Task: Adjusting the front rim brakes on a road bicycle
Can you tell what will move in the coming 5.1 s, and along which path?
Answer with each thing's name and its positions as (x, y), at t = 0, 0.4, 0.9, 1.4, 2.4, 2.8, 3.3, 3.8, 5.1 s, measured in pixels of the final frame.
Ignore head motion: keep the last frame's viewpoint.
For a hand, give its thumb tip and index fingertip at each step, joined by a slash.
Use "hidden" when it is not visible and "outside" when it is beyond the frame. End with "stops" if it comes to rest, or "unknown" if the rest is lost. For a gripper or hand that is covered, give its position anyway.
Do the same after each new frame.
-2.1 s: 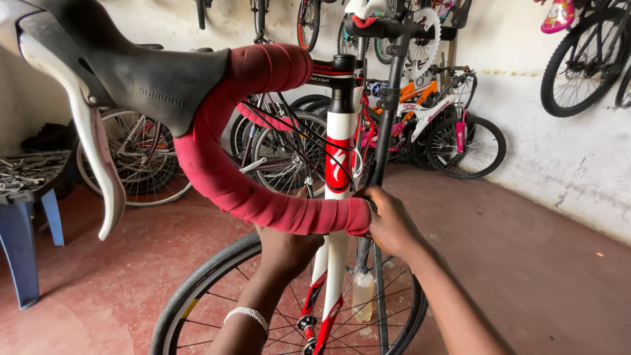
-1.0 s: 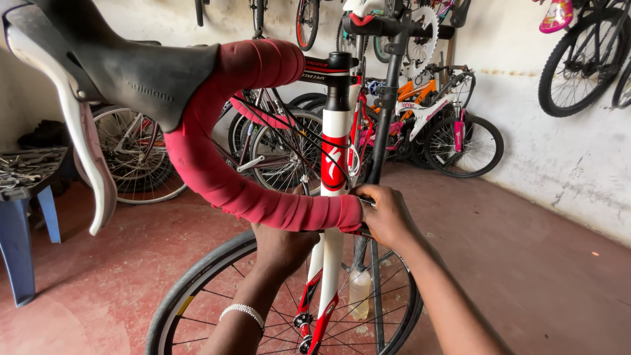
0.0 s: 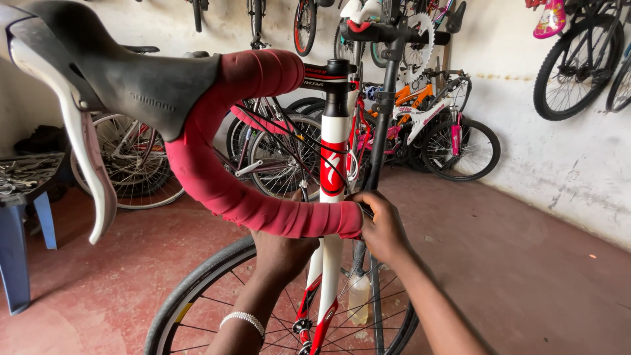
red and white road bicycle: (332, 181) (332, 181) (332, 180) (324, 179) (297, 178) stops
folding hex key multi-tool: (366, 210) (364, 207) (364, 206) (357, 206) (332, 207) stops
left hand: (318, 238)/(303, 216) (316, 238)/(299, 205) (316, 242)/(296, 201) (313, 241)/(290, 200) (278, 229)/(273, 187) (274, 230)/(268, 187) (276, 230)/(270, 187) stops
right hand: (349, 207)/(343, 206) (348, 204)/(344, 204) (352, 207)/(354, 193) (340, 210)/(345, 194) (324, 207)/(324, 198) (323, 206)/(323, 197) (322, 203)/(324, 196) (324, 205)/(323, 197) (317, 204)/(320, 202)

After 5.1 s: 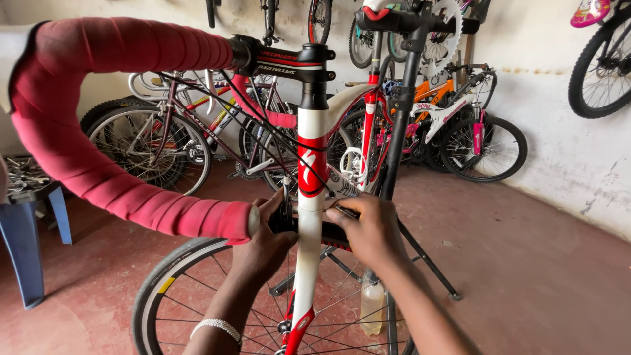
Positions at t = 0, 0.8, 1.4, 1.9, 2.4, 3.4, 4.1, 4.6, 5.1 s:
red and white road bicycle: (311, 182) (317, 182) (355, 190) (376, 189) (393, 198) (400, 208) (396, 206) (393, 204) (401, 208)
folding hex key multi-tool: (346, 211) hidden hidden hidden hidden outside outside outside outside
left hand: (289, 238)/(282, 190) (303, 240)/(280, 210) (285, 273)/(269, 280) (310, 346)/outside (172, 124)/(188, 108) (193, 166)/(182, 144) (166, 174)/(180, 124) (118, 141)/(142, 126) outside/(126, 63)
right hand: (329, 211)/(333, 208) (396, 195)/(399, 197) (361, 285)/(358, 292) (358, 295)/(325, 319) unknown

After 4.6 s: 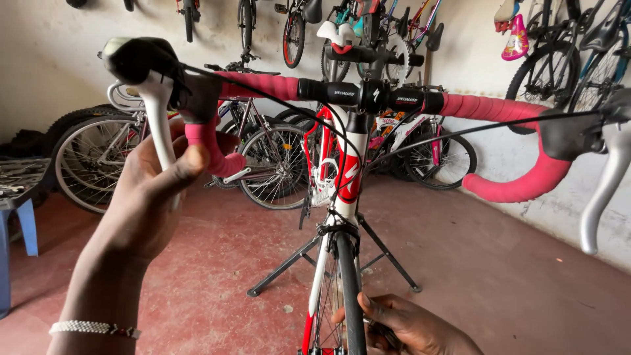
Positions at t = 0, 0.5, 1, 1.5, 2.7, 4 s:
folding hex key multi-tool: (383, 333) (374, 313) (367, 299) (367, 289) stops
left hand: (204, 153)/(202, 144) (155, 114)/(199, 110) (118, 118)/(158, 95) (322, 223)/(326, 242) (332, 207)/(327, 206) (342, 209)/(335, 205)
right hand: (359, 296)/(335, 321) outside (358, 273)/(348, 270) (358, 251)/(346, 266) (355, 259)/(352, 268) (353, 257)/(351, 265)

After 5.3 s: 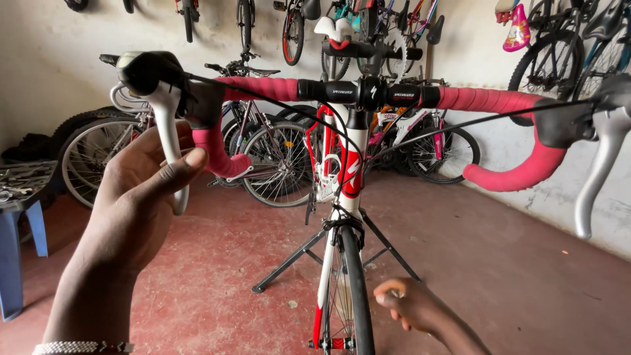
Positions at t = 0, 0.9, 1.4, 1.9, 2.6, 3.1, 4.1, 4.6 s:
red and white road bicycle: (350, 187) (330, 187) stops
folding hex key multi-tool: hidden (349, 285) (345, 290) (344, 272) (343, 249) (337, 250) (354, 267) (344, 256)
left hand: (198, 155)/(203, 126) (137, 131)/(138, 118) (150, 143)/(143, 167) (304, 227)/(328, 252) (316, 247)/(331, 243) (315, 246)/(329, 244) (350, 274)/(348, 268) (343, 267)/(346, 256)
right hand: (381, 296)/(376, 299) (336, 262)/(341, 254) (331, 269)/(342, 266) (310, 295)/(308, 302) (337, 249)/(336, 256) (334, 250)/(334, 266) (346, 242)/(334, 247) (353, 251)/(349, 235)

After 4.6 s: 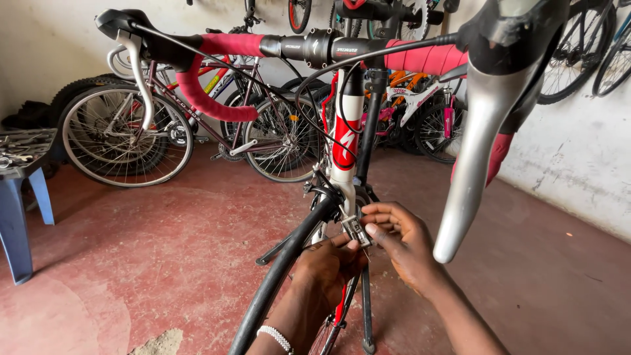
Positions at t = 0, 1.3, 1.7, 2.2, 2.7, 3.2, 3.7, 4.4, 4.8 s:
folding hex key multi-tool: (357, 233) (362, 242) (361, 242) (361, 242) (357, 237) (360, 241) (362, 242) (364, 245) (357, 247)
left hand: (356, 244)/(358, 232) (355, 247)/(360, 242) (352, 235)/(359, 239) (362, 248)/(363, 244) (363, 245)/(347, 229) (359, 240)/(354, 230) (356, 247)/(342, 235) (355, 245)/(349, 240) (356, 244)/(356, 239)
right hand: (369, 228)/(364, 211) (368, 247)/(357, 238) (376, 257)/(365, 234) (364, 242)/(373, 235) (368, 250)/(370, 236) (362, 257)/(363, 240) (367, 253)/(369, 246) (370, 244)/(371, 238) (357, 229)/(349, 247)

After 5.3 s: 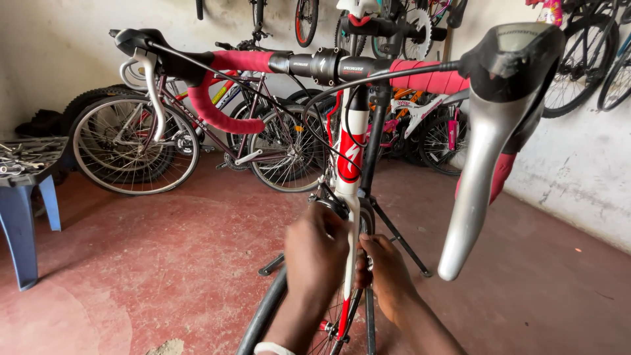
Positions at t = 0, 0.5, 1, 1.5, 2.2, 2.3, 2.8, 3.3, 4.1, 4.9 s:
folding hex key multi-tool: (366, 258) (349, 251) (346, 250) (352, 243) (347, 247) (345, 246) (354, 252) (363, 258) (365, 244) (354, 250)
left hand: (337, 229)/(341, 228) (307, 211)/(305, 221) (315, 223)/(317, 240) (317, 224)/(317, 240) (317, 226)/(315, 240) (316, 226)/(316, 238) (304, 222)/(310, 226) (332, 240)/(343, 240) (335, 237)/(345, 229) (335, 237)/(344, 233)
right hand: (362, 237)/(359, 250) (350, 241)/(347, 249) (353, 238)/(346, 244) (352, 239)/(355, 242) (351, 238)/(352, 243) (356, 235)/(345, 241) (346, 235)/(349, 242) (352, 232)/(353, 252) (356, 246)/(361, 241) (353, 235)/(351, 252)

